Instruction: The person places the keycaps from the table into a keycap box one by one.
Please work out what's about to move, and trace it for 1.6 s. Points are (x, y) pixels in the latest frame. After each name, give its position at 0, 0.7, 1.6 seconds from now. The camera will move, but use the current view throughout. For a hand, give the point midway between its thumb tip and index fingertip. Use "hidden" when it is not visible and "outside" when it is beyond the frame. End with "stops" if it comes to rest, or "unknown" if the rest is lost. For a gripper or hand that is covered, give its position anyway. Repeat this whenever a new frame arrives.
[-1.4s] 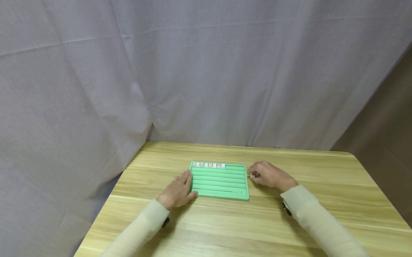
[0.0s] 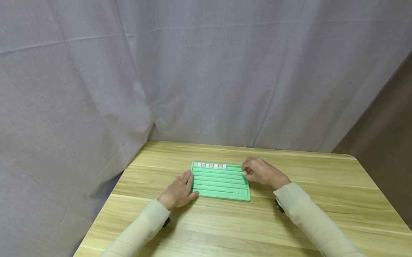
cream keycap: (245, 172) (235, 168) (229, 166)
right hand: (251, 173) (242, 169) (236, 167)

